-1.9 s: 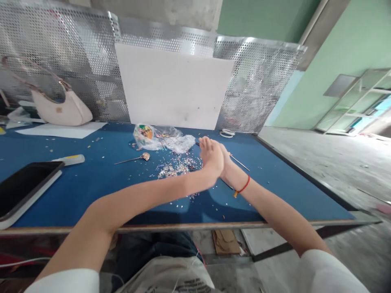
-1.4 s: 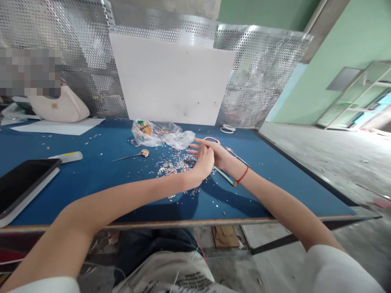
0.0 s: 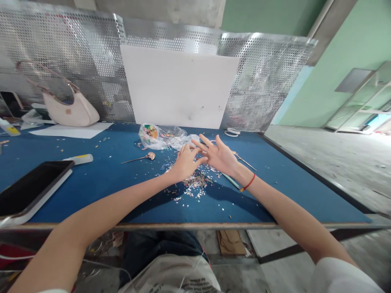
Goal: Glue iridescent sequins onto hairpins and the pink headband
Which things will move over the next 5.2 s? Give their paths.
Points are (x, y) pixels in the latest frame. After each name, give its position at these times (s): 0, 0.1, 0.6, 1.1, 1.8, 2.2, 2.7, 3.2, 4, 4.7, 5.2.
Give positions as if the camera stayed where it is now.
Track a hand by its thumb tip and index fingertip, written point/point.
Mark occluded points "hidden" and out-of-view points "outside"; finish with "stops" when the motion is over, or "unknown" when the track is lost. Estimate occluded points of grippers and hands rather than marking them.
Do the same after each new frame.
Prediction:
metal hairpin with sequined rose-gold head: (150, 156) (150, 156) (150, 156) (150, 156) (150, 156) (150, 156) (150, 156) (150, 156) (150, 156) (150, 156) (166, 152)
left hand: (205, 158)/(204, 153) (206, 158)/(205, 153) (190, 136)/(199, 144) (197, 142)/(208, 156) (200, 143)/(214, 155) (200, 143)/(213, 148) (212, 151)/(217, 164) (217, 157)/(224, 162) (200, 152)/(201, 151) (152, 152)/(147, 154) (155, 156)/(153, 159)

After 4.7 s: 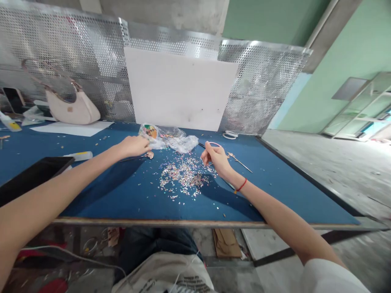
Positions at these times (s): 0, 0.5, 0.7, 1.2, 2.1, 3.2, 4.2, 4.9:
metal hairpin with sequined rose-gold head: (149, 155) (164, 151) (182, 149) (196, 151) (184, 146) (180, 144) (179, 146) (188, 152)
left hand: (151, 152)/(146, 153) (154, 156)/(152, 159) (173, 156)/(172, 162) (190, 161)/(189, 168) (185, 154)/(182, 162) (181, 153)/(180, 160) (183, 153)/(179, 160) (187, 162)/(186, 168)
right hand: (204, 143)/(201, 157) (193, 154)/(193, 161) (191, 157)/(188, 153) (192, 156)/(194, 161) (194, 158)/(194, 162) (199, 154)/(199, 158) (199, 158)/(199, 163) (194, 155)/(196, 165)

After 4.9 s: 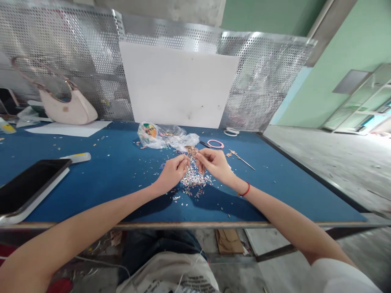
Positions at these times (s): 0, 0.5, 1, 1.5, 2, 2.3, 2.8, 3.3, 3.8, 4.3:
right hand: (196, 154)/(198, 164) (202, 150)/(200, 156) (207, 142)/(209, 156) (199, 151)/(203, 157) (199, 151)/(201, 157) (199, 153)/(198, 158) (202, 153)/(207, 161) (202, 151)/(200, 146) (202, 146)/(201, 149) (195, 158)/(197, 158)

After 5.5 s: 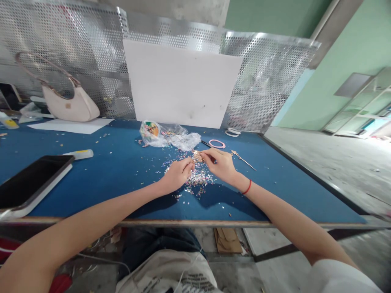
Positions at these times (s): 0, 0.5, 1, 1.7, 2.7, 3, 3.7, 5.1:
metal hairpin with sequined rose-gold head: (197, 157) (197, 155) (197, 156) (198, 158) (195, 156) (196, 157) (195, 158) (195, 165)
left hand: (191, 164)/(192, 171) (190, 163)/(191, 170) (190, 163)/(191, 170) (192, 165)/(192, 173) (183, 165)/(189, 167) (183, 166)/(189, 168) (181, 166)/(187, 168) (182, 160)/(186, 165)
right hand: (203, 154)/(199, 156) (204, 150)/(201, 157) (205, 150)/(202, 157) (203, 153)/(205, 160) (198, 159)/(200, 161) (199, 159)/(202, 163) (205, 148)/(203, 149) (199, 157)/(195, 158)

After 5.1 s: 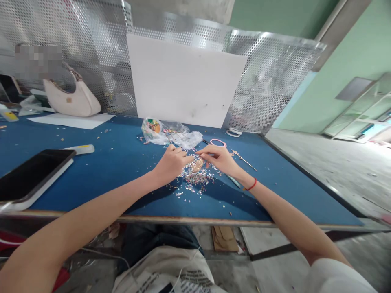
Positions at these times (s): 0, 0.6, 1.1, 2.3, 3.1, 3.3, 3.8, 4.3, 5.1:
right hand: (201, 156)/(197, 156) (200, 157)/(202, 165) (196, 163)/(198, 166) (196, 162)/(202, 171) (197, 160)/(203, 168) (201, 151)/(207, 164) (199, 154)/(205, 164) (203, 153)/(197, 149) (204, 151)/(203, 152)

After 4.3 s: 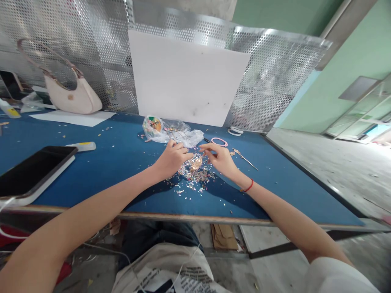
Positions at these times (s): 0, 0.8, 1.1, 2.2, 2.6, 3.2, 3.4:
right hand: (204, 151)/(198, 147) (205, 150)/(204, 150) (206, 147)/(207, 154) (205, 148)/(203, 148) (214, 140)/(210, 146) (206, 151)/(205, 145) (209, 152)/(205, 153)

